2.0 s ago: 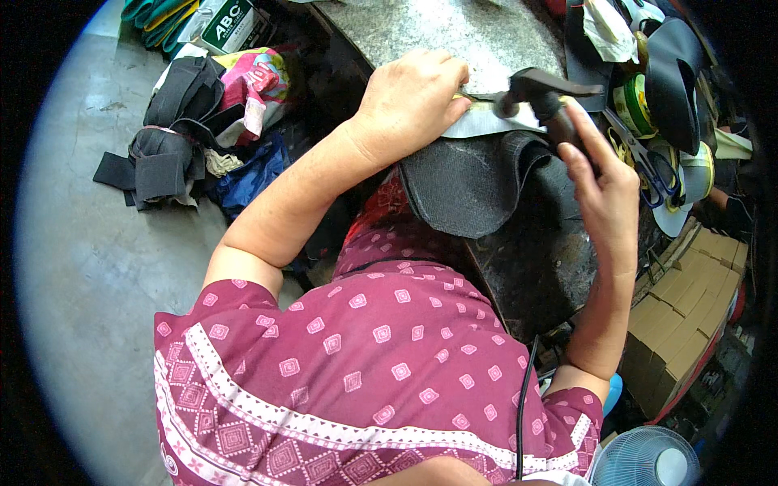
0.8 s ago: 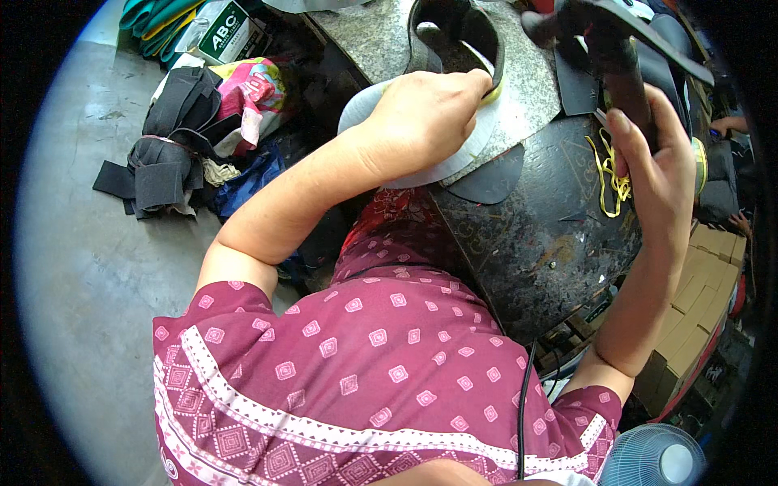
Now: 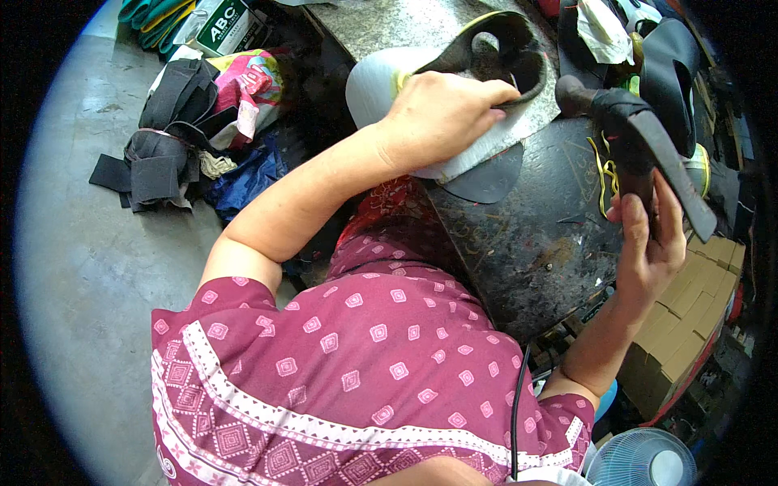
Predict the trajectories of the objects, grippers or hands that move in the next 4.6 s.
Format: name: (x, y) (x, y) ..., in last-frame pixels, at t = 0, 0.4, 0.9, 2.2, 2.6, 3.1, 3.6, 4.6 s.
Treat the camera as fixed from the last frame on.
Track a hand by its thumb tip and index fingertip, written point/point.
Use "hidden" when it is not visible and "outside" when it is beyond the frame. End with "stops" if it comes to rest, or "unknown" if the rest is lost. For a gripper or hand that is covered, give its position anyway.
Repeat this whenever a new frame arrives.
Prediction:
cobbler's hammer with wooden handle: (632, 156) (536, 115) (526, 110) (561, 106) (532, 113) (524, 122) (518, 124) (526, 127)
grey-lined shoe upper with yellow edge: (450, 91) (439, 79) (438, 82) (465, 85) (460, 83) (460, 83) (456, 83) (465, 88)
left hand: (510, 123)/(517, 91) (474, 112)/(455, 95) (453, 120)/(458, 111) (466, 115)/(464, 107) (456, 124)/(454, 112) (456, 124)/(451, 117) (450, 120)/(443, 108) (454, 117)/(457, 111)
right hand: (622, 192)/(640, 162) (535, 135)/(544, 97) (525, 133)/(536, 103) (553, 137)/(566, 104) (534, 139)/(545, 109) (527, 143)/(539, 111) (521, 154)/(535, 117) (528, 153)/(541, 118)

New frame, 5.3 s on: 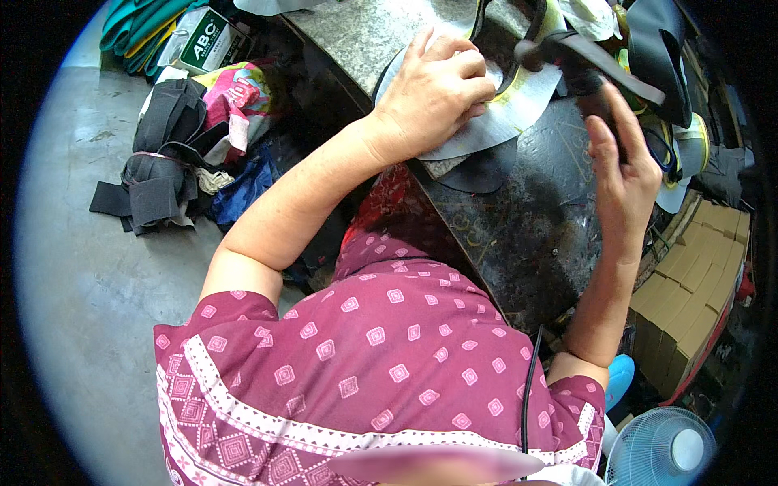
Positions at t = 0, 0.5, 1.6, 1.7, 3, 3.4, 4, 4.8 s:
cobbler's hammer with wooden handle: (586, 85) (540, 105) (542, 109) (533, 118) (559, 73) (533, 94) (547, 83) (577, 61)
grey-lined shoe upper with yellow edge: (492, 83) (489, 81) (484, 83) (482, 83) (479, 81) (466, 83) stops
left hand: (478, 109)/(485, 94) (479, 109)/(480, 89) (471, 116)/(474, 97) (471, 114)/(474, 94) (466, 94)/(466, 87) (453, 99)/(450, 82) (457, 102)/(452, 89) (450, 106)/(447, 88)
right hand: (587, 117)/(601, 82) (550, 120)/(563, 87) (560, 129)/(574, 95) (534, 143)/(547, 108) (563, 107)/(573, 74) (535, 119)/(545, 88) (549, 109)/(560, 72) (573, 95)/(584, 63)

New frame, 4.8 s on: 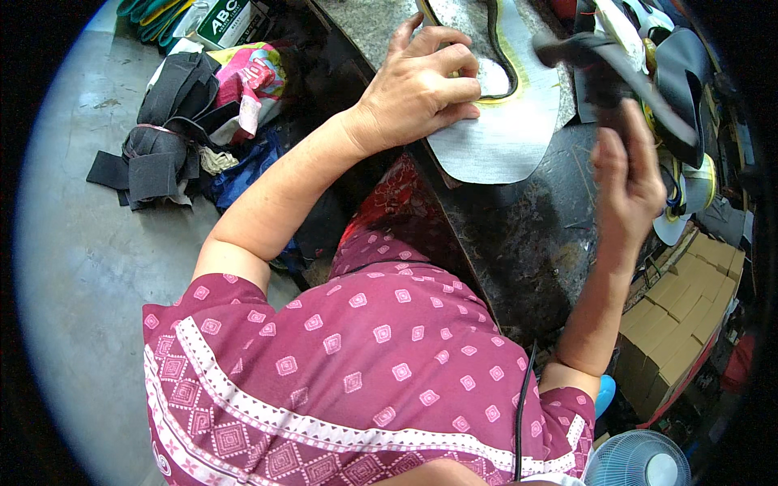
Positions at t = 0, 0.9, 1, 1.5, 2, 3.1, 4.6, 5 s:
cobbler's hammer with wooden handle: (607, 92) (572, 113) (548, 118) (557, 109) (565, 115) (550, 123) (581, 221) (583, 226)
grey-lined shoe upper with yellow edge: (489, 92) (489, 91) (486, 92) (482, 92) (487, 89) (483, 88) (499, 109) (495, 108)
left hand: (472, 115)/(473, 97) (470, 111)/(470, 97) (469, 113)/(469, 97) (462, 89)/(457, 78) (483, 119)/(485, 96) (485, 119)/(491, 102) (493, 118)/(487, 113) (493, 121)/(484, 115)
right hand: (598, 125)/(612, 95) (566, 132)/(581, 105) (548, 140)/(561, 115) (558, 135)/(571, 106) (565, 139)/(579, 111) (549, 148)/(563, 115) (581, 248)/(596, 223) (544, 199)/(558, 161)

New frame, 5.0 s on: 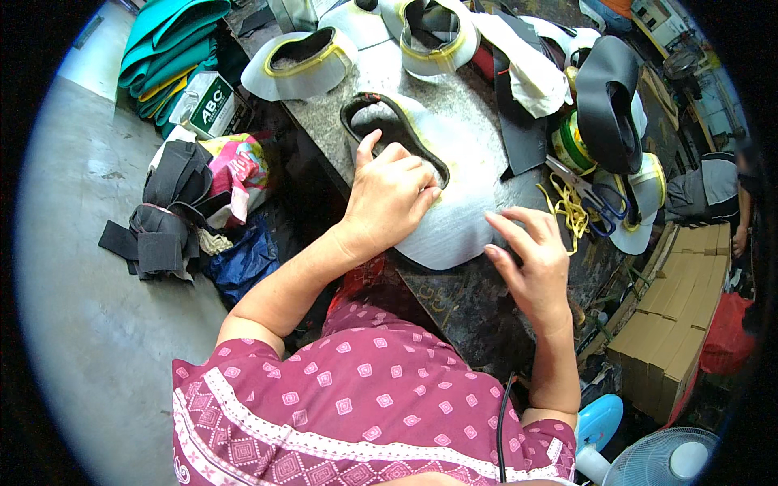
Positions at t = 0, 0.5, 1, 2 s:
grey-lined shoe upper with yellow edge: (432, 182) (433, 173) (424, 173) (425, 166)
left hand: (435, 193)/(426, 189) (434, 182)/(428, 180) (426, 183)/(422, 179) (519, 178)/(530, 156)
right hand: (487, 250)/(492, 214) (453, 237)/(448, 194) (621, 208)/(630, 195) (604, 153)/(622, 124)

